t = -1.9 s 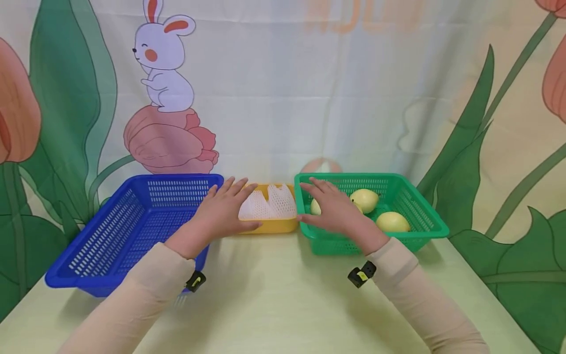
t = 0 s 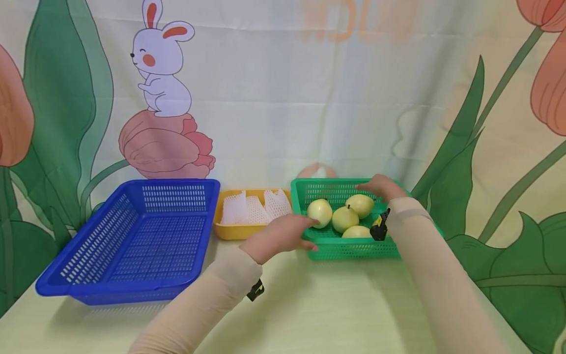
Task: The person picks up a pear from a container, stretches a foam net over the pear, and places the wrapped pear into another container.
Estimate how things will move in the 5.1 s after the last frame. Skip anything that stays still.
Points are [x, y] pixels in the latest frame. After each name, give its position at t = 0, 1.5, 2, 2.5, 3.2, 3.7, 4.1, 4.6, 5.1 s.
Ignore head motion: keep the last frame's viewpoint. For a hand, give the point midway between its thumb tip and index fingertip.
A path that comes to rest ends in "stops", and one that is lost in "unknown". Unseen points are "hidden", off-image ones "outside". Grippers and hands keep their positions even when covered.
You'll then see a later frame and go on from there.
yellow pear: [359, 206] hidden hidden hidden [363, 195] [369, 167] [357, 160] [324, 182] [293, 214]
left hand: [309, 230] [306, 238] [306, 239] [305, 239] [307, 237] [291, 223] [265, 226] [245, 237] [236, 250]

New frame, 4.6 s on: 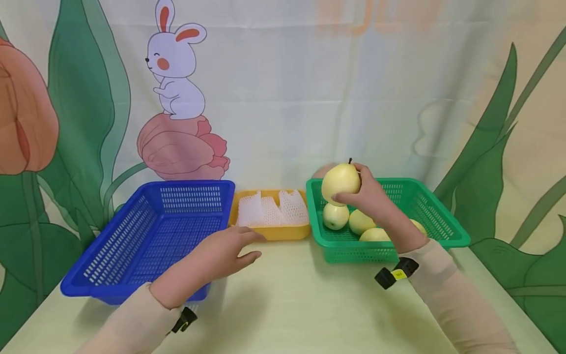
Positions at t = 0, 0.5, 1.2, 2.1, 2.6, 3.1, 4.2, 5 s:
yellow pear: [341, 184] [307, 217] [279, 257] stops
left hand: [259, 240] [250, 253] [244, 276] [245, 292] [244, 290] [240, 273] [264, 195] [260, 209]
right hand: [331, 178] [301, 208] [274, 246] [269, 251] [267, 246] [270, 250] [299, 283] [303, 288]

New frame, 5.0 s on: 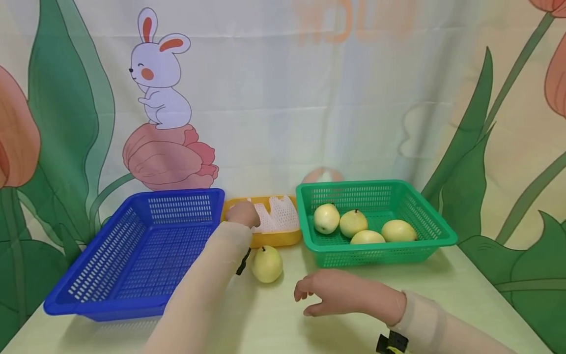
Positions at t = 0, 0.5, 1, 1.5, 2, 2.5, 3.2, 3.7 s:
white foam net: hidden hidden [241, 199] [253, 190] [267, 203] [271, 204] [269, 213] [273, 221]
left hand: [251, 216] [246, 205] [237, 193] [240, 192] [252, 207] [267, 213] [245, 210] [251, 233]
right hand: [295, 294] [296, 291] [296, 277] [285, 247] [269, 216] [270, 216] [285, 216] [288, 217]

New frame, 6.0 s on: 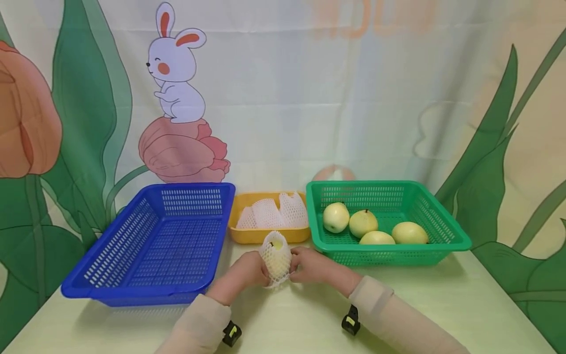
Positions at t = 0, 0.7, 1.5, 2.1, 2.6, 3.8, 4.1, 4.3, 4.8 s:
yellow pear: [277, 260] [278, 254] [280, 249] [281, 249] [282, 242] [259, 180] [248, 163] [239, 155] [221, 148]
white foam net: [277, 259] [278, 255] [280, 252] [280, 252] [282, 246] [259, 183] [248, 169] [237, 161] [219, 152]
right hand: [286, 266] [284, 264] [298, 278] [304, 278] [307, 275] [272, 263] [241, 265] [223, 270] [204, 278]

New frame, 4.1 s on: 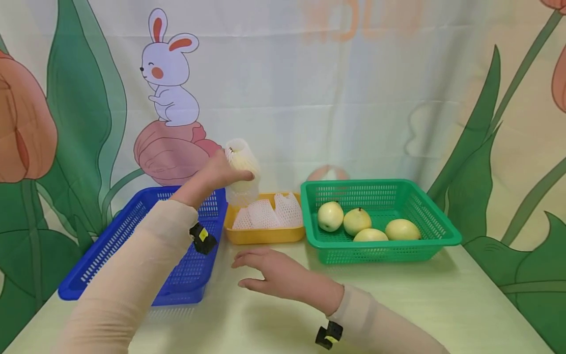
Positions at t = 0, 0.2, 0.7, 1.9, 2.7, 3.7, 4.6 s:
yellow pear: [242, 164] [233, 156] [215, 149] [196, 173] [202, 193] [206, 217] [202, 222]
white foam net: [242, 170] [232, 162] [213, 153] [194, 176] [200, 195] [204, 218] [202, 217]
left hand: [241, 168] [234, 162] [218, 150] [199, 171] [205, 190] [207, 210] [205, 189]
right hand: [237, 265] [219, 270] [200, 278] stops

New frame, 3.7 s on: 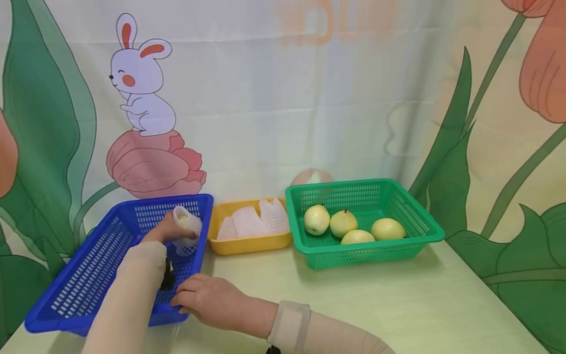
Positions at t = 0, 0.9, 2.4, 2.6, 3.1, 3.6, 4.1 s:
left hand: [190, 221] [186, 198] [229, 242] [232, 245] [251, 246] [273, 245] [295, 243]
right hand: [183, 293] [185, 295] [272, 261] [277, 255] [293, 227] [306, 191] [312, 183]

